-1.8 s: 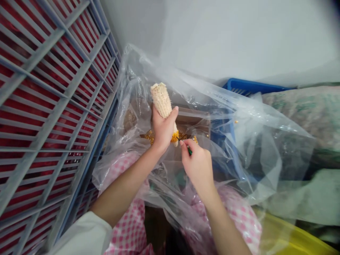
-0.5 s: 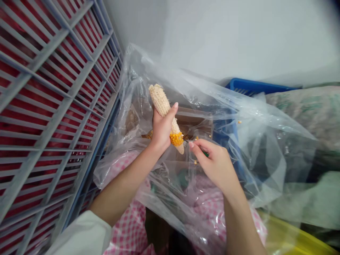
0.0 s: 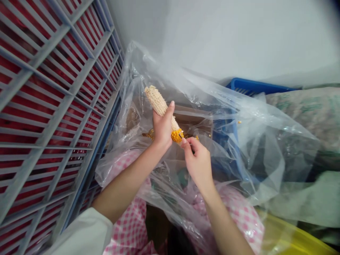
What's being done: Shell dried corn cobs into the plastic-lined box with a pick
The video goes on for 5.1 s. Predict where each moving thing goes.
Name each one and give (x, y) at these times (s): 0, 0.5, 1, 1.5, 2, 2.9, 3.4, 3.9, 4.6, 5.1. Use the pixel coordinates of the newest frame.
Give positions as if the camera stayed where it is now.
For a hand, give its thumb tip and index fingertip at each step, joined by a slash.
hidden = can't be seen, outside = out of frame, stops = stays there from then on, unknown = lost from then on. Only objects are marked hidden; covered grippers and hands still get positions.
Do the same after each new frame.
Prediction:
partly shelled corn cob: (165, 115) (160, 115) (167, 116) (160, 115) (170, 114) (169, 108) (169, 116) stops
green-handled pick: (189, 145) (197, 147) (190, 146) (188, 141) (186, 142) (184, 140) (184, 142) (198, 136) (198, 145) (189, 148)
left hand: (173, 102)/(166, 102) (163, 99)/(155, 98) (177, 104)/(162, 100) (163, 102)/(158, 105) (179, 105)/(165, 103) (181, 101)/(173, 102) (179, 107)/(173, 107) unknown
right hand: (184, 140)/(181, 150) (188, 140)/(190, 151) (186, 142)/(182, 146) (183, 138)/(180, 148) (187, 143)/(183, 148) (180, 138)/(181, 149) (180, 139)/(180, 150) (193, 132)/(191, 144) (189, 140)/(183, 138) (183, 141)/(182, 146)

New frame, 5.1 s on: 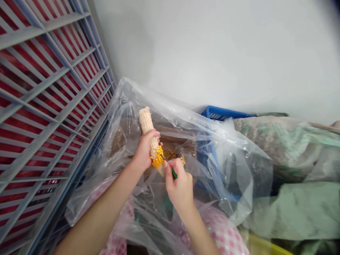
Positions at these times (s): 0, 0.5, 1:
partly shelled corn cob: (152, 140) (151, 137) (159, 151)
green-handled pick: (173, 171) (173, 169) (177, 162)
left hand: (160, 134)/(156, 133) (159, 135)/(154, 135) (163, 138)/(159, 143)
right hand: (167, 165)/(167, 170) (167, 161)/(170, 167) (172, 157)/(175, 163)

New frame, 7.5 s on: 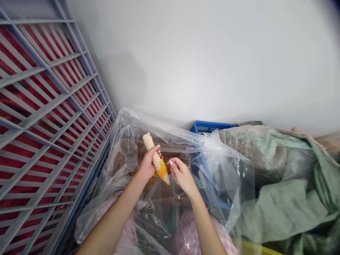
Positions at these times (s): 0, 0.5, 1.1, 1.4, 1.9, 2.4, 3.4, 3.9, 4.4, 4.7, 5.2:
partly shelled corn cob: (156, 159) (159, 156) (168, 145) (171, 145) (172, 147) (169, 149) (171, 148) (170, 148) (167, 147) stops
green-handled pick: (171, 167) (173, 165) (177, 160) (180, 160) (181, 160) (178, 163) (181, 160) (179, 159) (176, 161) stops
left hand: (161, 146)/(159, 149) (164, 147)/(161, 152) (171, 150)/(171, 152) (171, 152)/(172, 159) (169, 151)/(173, 159) (171, 154)/(170, 162) (170, 154)/(173, 162) (167, 152)/(170, 160) (171, 154)/(172, 163) stops
right hand: (171, 161)/(167, 166) (167, 162)/(167, 162) (166, 161)/(170, 156) (169, 161)/(173, 157) (170, 160)/(174, 157) (168, 163)/(173, 160) (175, 158)/(174, 159) (177, 157)/(172, 159) (166, 162)/(171, 157) (171, 159)/(172, 156) (170, 161)/(171, 157)

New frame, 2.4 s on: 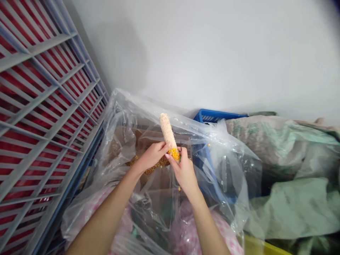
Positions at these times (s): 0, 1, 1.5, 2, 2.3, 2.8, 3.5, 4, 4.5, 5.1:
right hand: (168, 154)/(173, 151) (177, 149)/(175, 150) (179, 148)/(173, 150) (166, 154)/(172, 148) (172, 150)/(173, 147) (170, 152)/(172, 148) (170, 151)/(170, 148) (180, 149)/(172, 152) (183, 148)/(172, 151) (183, 146)/(175, 148)

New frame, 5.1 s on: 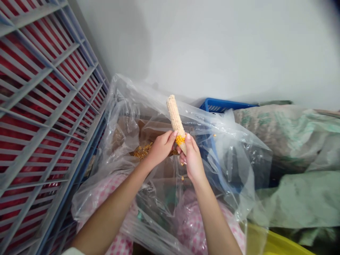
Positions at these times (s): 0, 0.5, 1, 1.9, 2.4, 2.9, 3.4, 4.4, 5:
partly shelled corn cob: (177, 124) (181, 125) (173, 125) (174, 125) (174, 126) (174, 127) (168, 131) (170, 130) (172, 130)
green-handled pick: hidden (192, 152) (192, 147) (192, 139) (192, 141) (192, 141) (185, 142) (188, 143) (190, 142)
left hand: (177, 133)/(175, 143) (172, 134)/(174, 134) (179, 136)/(180, 140) (183, 138)/(186, 137) (183, 137)/(187, 138) (183, 138)/(187, 138) (178, 138)/(186, 138) stops
right hand: (188, 135)/(180, 138) (194, 133)/(189, 141) (188, 134)/(182, 143) (187, 137)/(181, 139) (188, 137)/(182, 141) (187, 138)/(180, 140) (179, 140)/(176, 139) (181, 139)/(178, 138) (184, 137)/(180, 139)

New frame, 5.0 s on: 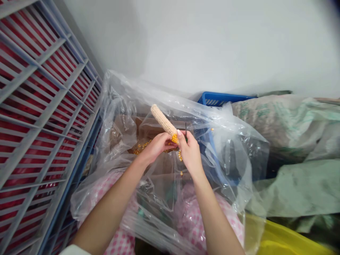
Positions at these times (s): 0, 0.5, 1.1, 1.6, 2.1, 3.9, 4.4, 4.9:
partly shelled corn cob: (167, 125) (164, 125) (166, 125) (164, 124) (163, 126) (173, 147) stops
green-handled pick: (186, 137) (183, 137) (185, 134) (182, 135) (182, 134) hidden (191, 140) (192, 140)
left hand: (174, 136)/(181, 136) (175, 133)/(182, 134) (175, 133)/(178, 137) (172, 134)/(172, 139) (172, 132)/(173, 139) (188, 142)/(186, 139) (186, 142)/(183, 139) (186, 138)/(183, 137)

